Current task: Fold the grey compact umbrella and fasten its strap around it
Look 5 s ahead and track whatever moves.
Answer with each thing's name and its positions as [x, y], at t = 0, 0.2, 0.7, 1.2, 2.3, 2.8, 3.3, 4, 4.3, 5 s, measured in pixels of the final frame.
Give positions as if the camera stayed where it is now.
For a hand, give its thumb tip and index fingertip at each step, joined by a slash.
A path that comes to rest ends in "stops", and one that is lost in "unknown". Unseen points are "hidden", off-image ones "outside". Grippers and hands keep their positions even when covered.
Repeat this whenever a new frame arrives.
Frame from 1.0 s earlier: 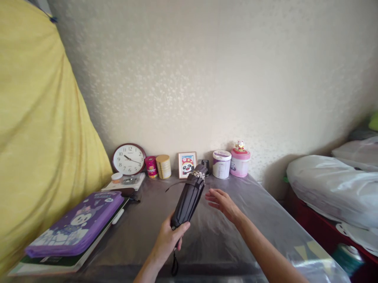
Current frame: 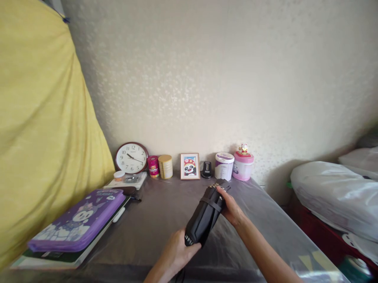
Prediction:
grey compact umbrella: [206, 214] [204, 211] [195, 200] [192, 195] [193, 198] [184, 193] [194, 199] [197, 203] stops
left hand: [196, 244]/[195, 244] [188, 238]/[192, 237] [175, 222]/[175, 228] [177, 216]/[170, 216] [172, 222]/[169, 213] [177, 216]/[172, 227] [181, 221]/[176, 229] [186, 225]/[181, 225] [183, 225]/[179, 225] [182, 224]/[178, 225]
right hand: [216, 188]/[212, 190] [219, 186]/[213, 188] [226, 195]/[227, 194] [229, 197]/[230, 197] [226, 201]/[226, 201] [223, 200]/[224, 202] [229, 190]/[227, 194] [223, 195]/[227, 198] [225, 193]/[227, 196] [223, 199]/[223, 201]

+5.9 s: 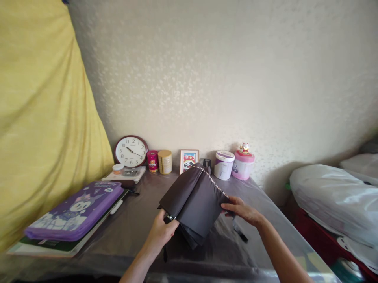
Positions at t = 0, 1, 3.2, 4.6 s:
left hand: [180, 220]/[176, 216] [179, 220]/[178, 211] [173, 215]/[168, 222] [175, 217]/[171, 221]

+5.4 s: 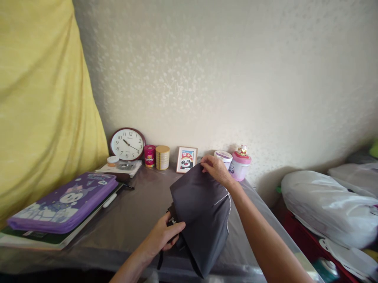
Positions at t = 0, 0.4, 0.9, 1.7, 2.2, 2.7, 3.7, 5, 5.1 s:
grey compact umbrella: [200, 211] [198, 214] [200, 210] [203, 217] [203, 217] [202, 214] [191, 199] [204, 214] [204, 214]
left hand: [185, 222]/[184, 219] [182, 216]/[180, 218] [178, 216]/[177, 222] [185, 231]/[181, 199] [185, 226]/[184, 207] [184, 222]/[182, 208] [170, 204]/[170, 199] [180, 214]/[185, 209] [179, 215]/[185, 210]
right hand: [202, 165]/[201, 164] [204, 175]/[202, 176] unknown

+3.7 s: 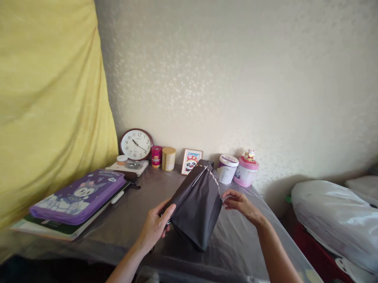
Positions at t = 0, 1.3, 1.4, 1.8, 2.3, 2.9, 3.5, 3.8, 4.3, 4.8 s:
grey compact umbrella: [195, 202] [208, 218] [208, 218] [210, 224] [211, 232] [201, 213] [195, 205] stops
left hand: [175, 205]/[175, 200] [184, 215]/[189, 211] [183, 216]/[189, 213] [182, 220]/[184, 222] [185, 220]/[185, 219] [174, 205]/[177, 204] [166, 199]/[169, 199] [164, 199]/[168, 198] [164, 200]/[168, 200] [167, 201]/[171, 201]
right hand: [225, 202]/[225, 199] [228, 182]/[227, 177] [225, 181]/[222, 176] [212, 193]/[207, 187] [219, 192]/[217, 192] [236, 186]/[233, 195] [223, 212]/[224, 207] [228, 214]/[228, 206] [235, 209]/[228, 200] [232, 204]/[224, 192]

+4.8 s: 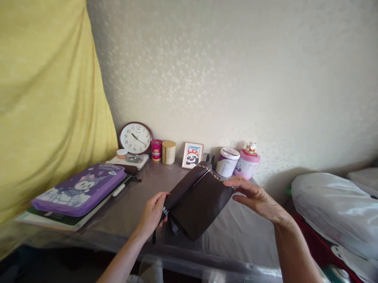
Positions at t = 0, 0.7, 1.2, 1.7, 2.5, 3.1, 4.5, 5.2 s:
grey compact umbrella: [197, 198] [193, 196] [206, 209] [212, 222] [207, 217] [209, 220] [194, 192] [202, 203]
left hand: [167, 194]/[172, 194] [169, 195]/[174, 195] [184, 207]/[187, 222] [191, 216]/[188, 214] [183, 205]/[187, 206] [193, 223]/[192, 217] [177, 198]/[174, 203] [182, 206]/[184, 203]
right hand: [234, 196]/[226, 185] [232, 183]/[228, 181] [219, 174]/[216, 171] [212, 189]/[206, 186] [229, 177]/[226, 174] [227, 176]/[225, 174] [227, 195]/[224, 191] [227, 178]/[225, 176]

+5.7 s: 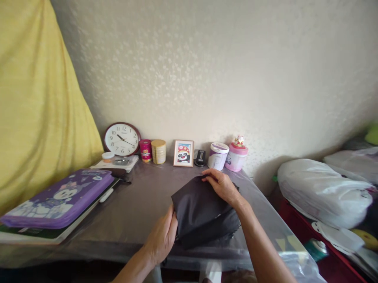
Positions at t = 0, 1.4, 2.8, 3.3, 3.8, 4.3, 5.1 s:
grey compact umbrella: [204, 211] [193, 207] [184, 195] [185, 196] [194, 200] [195, 209] [197, 211]
left hand: [176, 216]/[179, 206] [167, 199]/[160, 186] [153, 192]/[159, 191] [161, 195]/[166, 194] [169, 204]/[170, 227] [174, 206]/[174, 203] [178, 212]/[181, 208]
right hand: [207, 177]/[202, 175] [222, 181]/[223, 187] [217, 195]/[222, 194] [219, 182]/[216, 179] [207, 180]/[202, 172] [205, 183]/[203, 186] [217, 171]/[214, 174]

